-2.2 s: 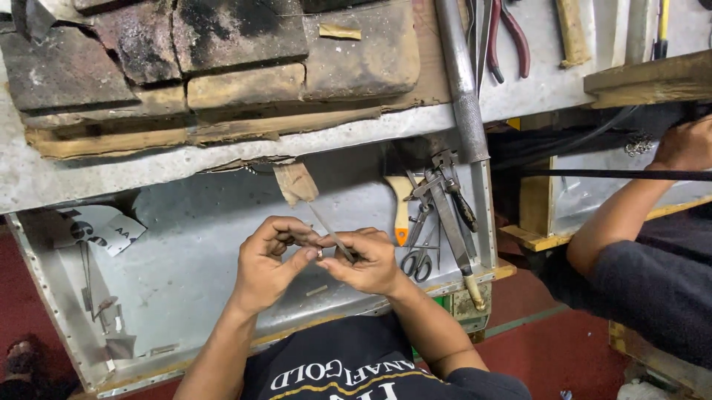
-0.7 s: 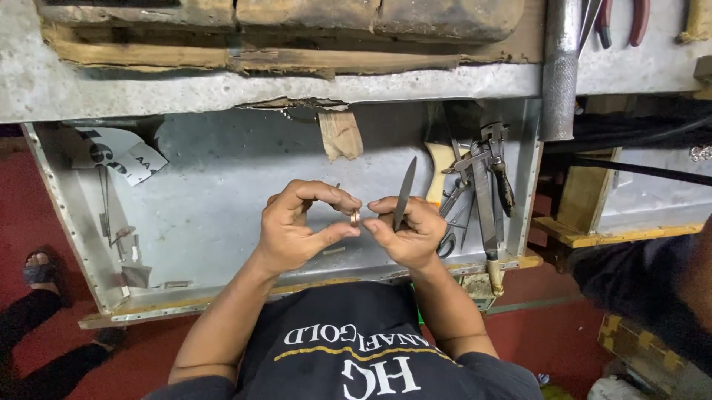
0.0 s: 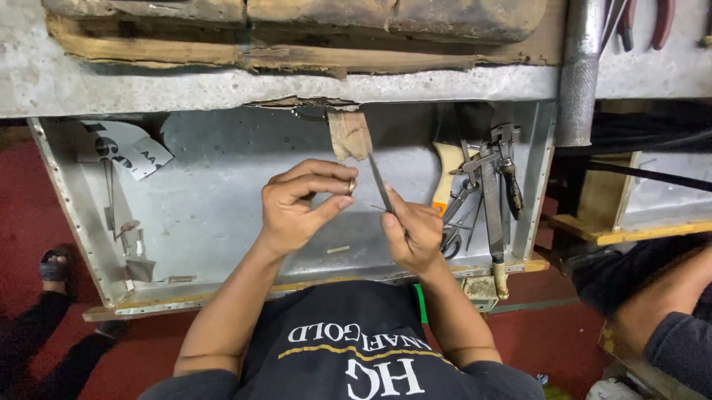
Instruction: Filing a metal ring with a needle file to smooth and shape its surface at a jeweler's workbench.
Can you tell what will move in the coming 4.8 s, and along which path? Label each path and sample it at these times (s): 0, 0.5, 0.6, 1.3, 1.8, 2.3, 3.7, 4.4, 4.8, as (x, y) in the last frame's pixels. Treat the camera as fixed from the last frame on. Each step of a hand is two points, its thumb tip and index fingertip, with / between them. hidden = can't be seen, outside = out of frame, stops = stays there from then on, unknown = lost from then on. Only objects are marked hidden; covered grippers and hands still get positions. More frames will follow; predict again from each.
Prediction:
small metal ring: (352, 187) (345, 172) (358, 177) (366, 168) (367, 167) (365, 168) (365, 166) (364, 169) (358, 196)
pointed steel needle file: (384, 194) (369, 193) (377, 192) (384, 192) (383, 188) (380, 185) (378, 162) (379, 181) (381, 173)
left hand: (352, 198)/(348, 188) (350, 180)/(345, 170) (353, 184)/(353, 174) (368, 173)/(362, 167) (370, 170)/(362, 165) (369, 170)/(361, 165) (366, 171)/(360, 167) (361, 172)/(358, 170) (366, 201)/(352, 196)
right hand: (392, 213)/(386, 191) (380, 215)/(376, 193) (386, 214)/(385, 197) (394, 220)/(392, 204) (397, 219)/(390, 202) (394, 213)/(386, 199) (391, 202)/(389, 186) (397, 216)/(390, 200) (392, 204)/(396, 186)

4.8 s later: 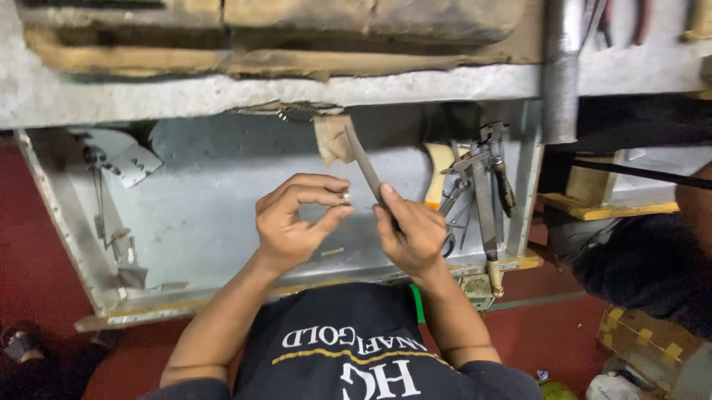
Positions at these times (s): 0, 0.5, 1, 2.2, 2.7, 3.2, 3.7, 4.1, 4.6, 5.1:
small metal ring: (346, 198) (346, 203) (357, 187) (356, 167) stops
pointed steel needle file: (369, 174) (364, 176) (379, 179) (368, 168) (364, 193) (370, 190) (354, 179) (342, 170) stops
left hand: (354, 203)/(340, 197) (351, 211)/(324, 198) (363, 197)/(356, 187) (353, 173)/(348, 169) (353, 172)/(353, 168) (349, 174)/(350, 167) (351, 172)/(353, 170) stops
right hand: (381, 204)/(384, 186) (369, 201)/(374, 177) (384, 198)/(389, 176) (380, 196)/(377, 178) (376, 219)/(374, 199) (388, 216)/(383, 198) (377, 204)/(366, 188) (377, 196)/(361, 179) stops

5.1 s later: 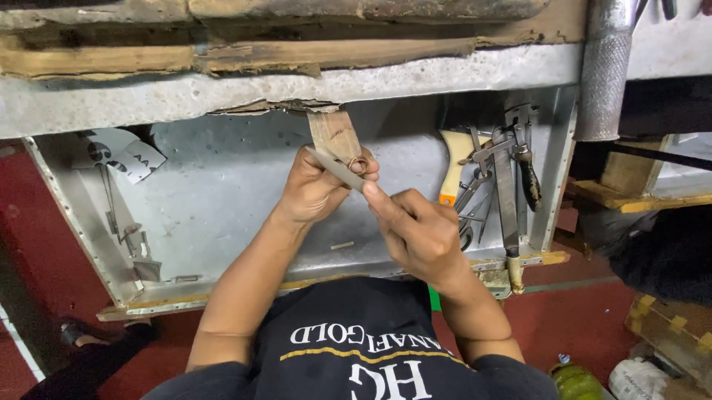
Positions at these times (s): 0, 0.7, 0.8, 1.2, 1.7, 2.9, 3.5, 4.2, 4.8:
small metal ring: (359, 166) (360, 166) (361, 165) (360, 164) (360, 164) (361, 165) (348, 177) stops
pointed steel needle file: (347, 177) (369, 185) (357, 175) (368, 183) (360, 176) (370, 184) (395, 178) (370, 189) (363, 192)
left hand: (355, 172)/(360, 171) (351, 168)/(360, 167) (351, 168)/(360, 168) (352, 169)/(361, 168) (352, 168)/(360, 170) (352, 168)/(361, 169) (345, 182)/(341, 172) (338, 179)/(340, 172) (337, 179)/(341, 177)
right hand: (388, 199)/(363, 183) (399, 208)/(383, 191) (388, 201)/(367, 183) (397, 209)/(381, 190) (393, 205)/(374, 186) (400, 208)/(381, 191) (393, 190)/(382, 172) (372, 196)/(357, 190) (365, 193)/(351, 187)

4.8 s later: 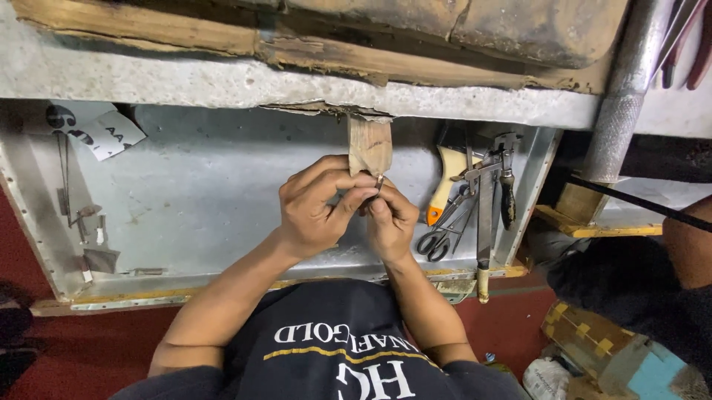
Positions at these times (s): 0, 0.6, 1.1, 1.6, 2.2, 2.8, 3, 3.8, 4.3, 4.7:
pointed steel needle file: (374, 197) (386, 195) (373, 197) (372, 195) (377, 194) (379, 193) (379, 194) (376, 195) (394, 200) (382, 196)
right hand: (377, 198)/(360, 190) (388, 203)/(375, 188) (377, 202)/(361, 191) (377, 204)/(364, 190) (379, 204)/(367, 191) (378, 204)/(366, 193) (378, 206)/(369, 193) (379, 204)/(375, 191) (395, 211)/(386, 194) (382, 203)/(379, 187)

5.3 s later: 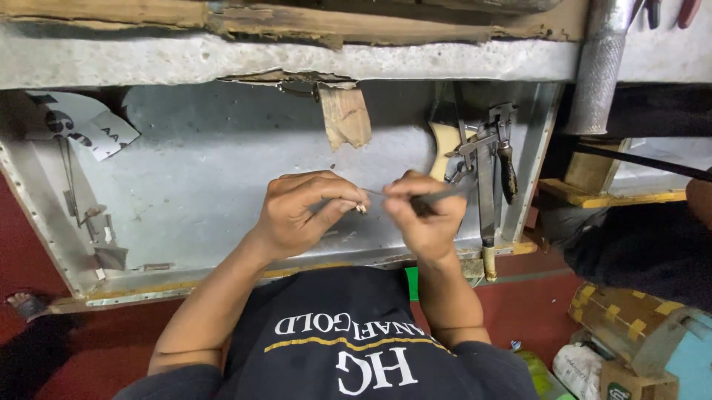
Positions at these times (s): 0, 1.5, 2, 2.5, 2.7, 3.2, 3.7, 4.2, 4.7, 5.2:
small metal ring: (362, 208) (366, 196) (372, 193) (369, 204) (364, 201) (353, 191) (358, 199) (357, 203) (365, 197) (357, 200)
pointed steel needle file: (428, 198) (409, 211) (414, 208) (406, 208) (415, 204) (417, 175) (409, 185) (406, 181) (404, 180) (405, 202)
left hand: (354, 197)/(364, 196) (351, 206)/(363, 198) (354, 204)/(367, 200) (361, 206)/(369, 202) (369, 212)/(371, 202) (353, 197)/(351, 188) (361, 203)/(359, 193) (361, 211)/(337, 196) (366, 207)/(367, 202) (350, 192)/(360, 187)
right hand: (382, 198)/(385, 187) (363, 202)/(368, 184) (367, 199)/(372, 181) (366, 214)/(364, 195) (366, 207)/(370, 197) (402, 177)/(383, 165) (383, 190)/(376, 181) (367, 198)/(365, 189) (366, 196)/(367, 183) (358, 209)/(362, 202)

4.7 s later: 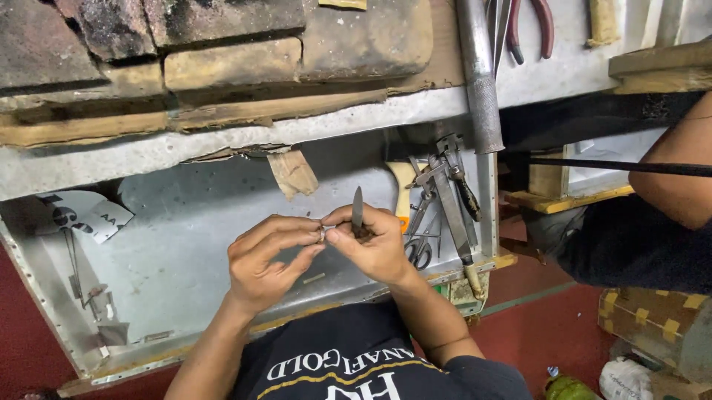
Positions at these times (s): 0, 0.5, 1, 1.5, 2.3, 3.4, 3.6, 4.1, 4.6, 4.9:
small metal ring: (323, 232) (315, 237) (317, 239) (330, 228) (320, 196) stops
pointed steel needle file: (357, 213) (359, 231) (363, 232) (368, 209) (335, 220) (330, 217) (321, 201) (329, 216) (325, 210) (325, 210)
left hand: (321, 240)/(320, 235) (307, 230)/(314, 224) (309, 235)/(311, 228) (315, 223)/(327, 224) (315, 201)/(320, 197) stops
right hand: (326, 232)/(326, 221) (319, 244)/(322, 238) (320, 244)/(324, 234) (350, 225)/(348, 206) (348, 245)/(340, 226) (341, 243)/(334, 225) (335, 230)/(328, 210) (342, 243)/(334, 225) (336, 238)/(331, 217) (336, 239)/(331, 218)

